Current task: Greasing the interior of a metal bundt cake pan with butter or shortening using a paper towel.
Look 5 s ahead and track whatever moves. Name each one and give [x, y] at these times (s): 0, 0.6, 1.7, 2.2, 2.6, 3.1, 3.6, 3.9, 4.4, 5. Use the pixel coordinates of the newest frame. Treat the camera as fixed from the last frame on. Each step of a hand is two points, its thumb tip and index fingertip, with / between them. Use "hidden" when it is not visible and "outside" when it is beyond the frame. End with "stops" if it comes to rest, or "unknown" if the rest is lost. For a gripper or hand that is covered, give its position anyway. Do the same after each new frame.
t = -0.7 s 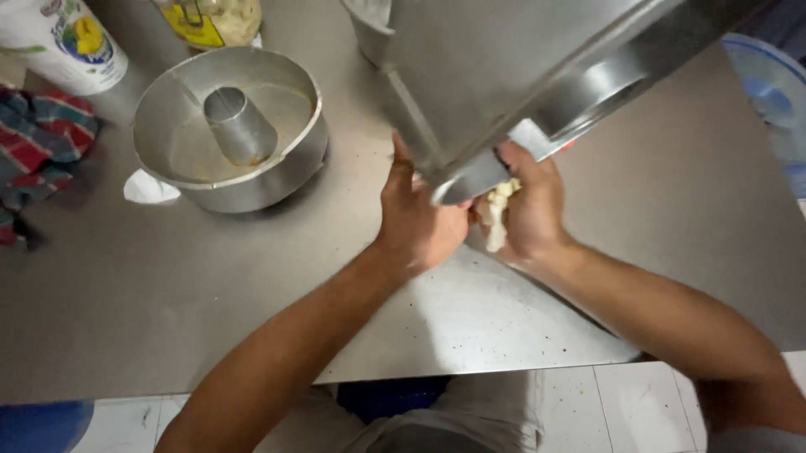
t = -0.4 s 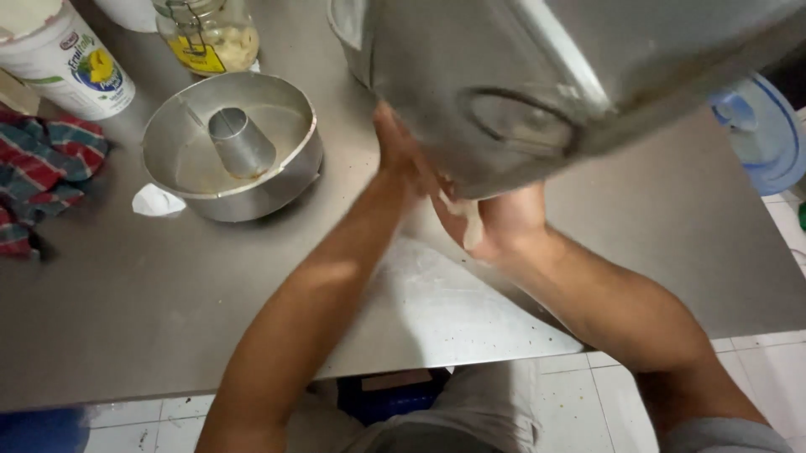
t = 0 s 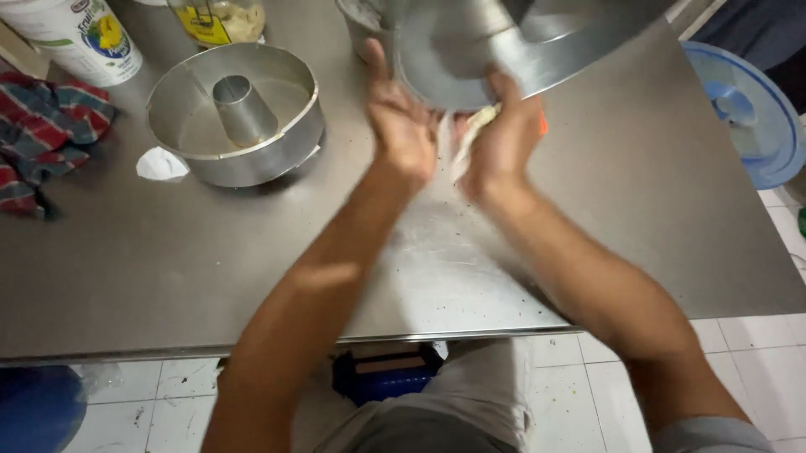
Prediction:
metal bundt pan: [516, 38] [529, 16] outside outside outside outside [471, 36] [445, 83] [423, 85] [417, 75]
crumpled buttered paper towel: [474, 133] [509, 104] [500, 80] [554, 28] [573, 23] [552, 55] [600, 26] [552, 44] [543, 48] [531, 32]
left hand: [371, 44]/[428, 22] [407, 90]/[453, 101] outside outside outside outside outside outside [441, 0]/outside outside
right hand: [491, 74]/[493, 57] [530, 46]/[529, 51] [492, 81]/[490, 70] [543, 14]/outside [538, 23]/[565, 18] [531, 31]/[542, 30] [580, 30]/[591, 26] [530, 40]/[541, 45] [504, 46]/[524, 46] [520, 39]/[541, 18]

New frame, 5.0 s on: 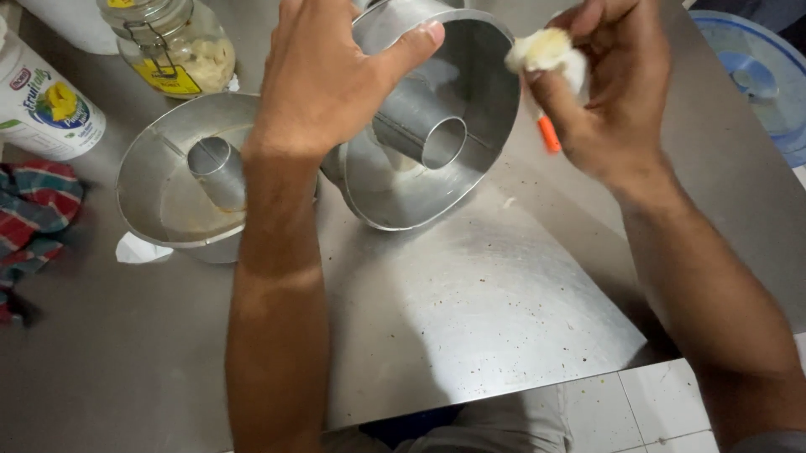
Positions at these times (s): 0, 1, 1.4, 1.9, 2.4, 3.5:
metal bundt pan: [418, 123] [464, 139] [460, 137] [465, 126] [454, 133] [472, 122]
left hand: [434, 33]/outside [516, 57]/[469, 33] [507, 46]/[460, 26] [520, 73]/[480, 7] [485, 57]/[450, 20] [493, 59]/[459, 56]
right hand: [538, 65]/[565, 42] [476, 107]/[493, 116] [446, 130]/[469, 98] [441, 169]/[441, 143] [458, 116]/[463, 77] [477, 105]/[475, 81]

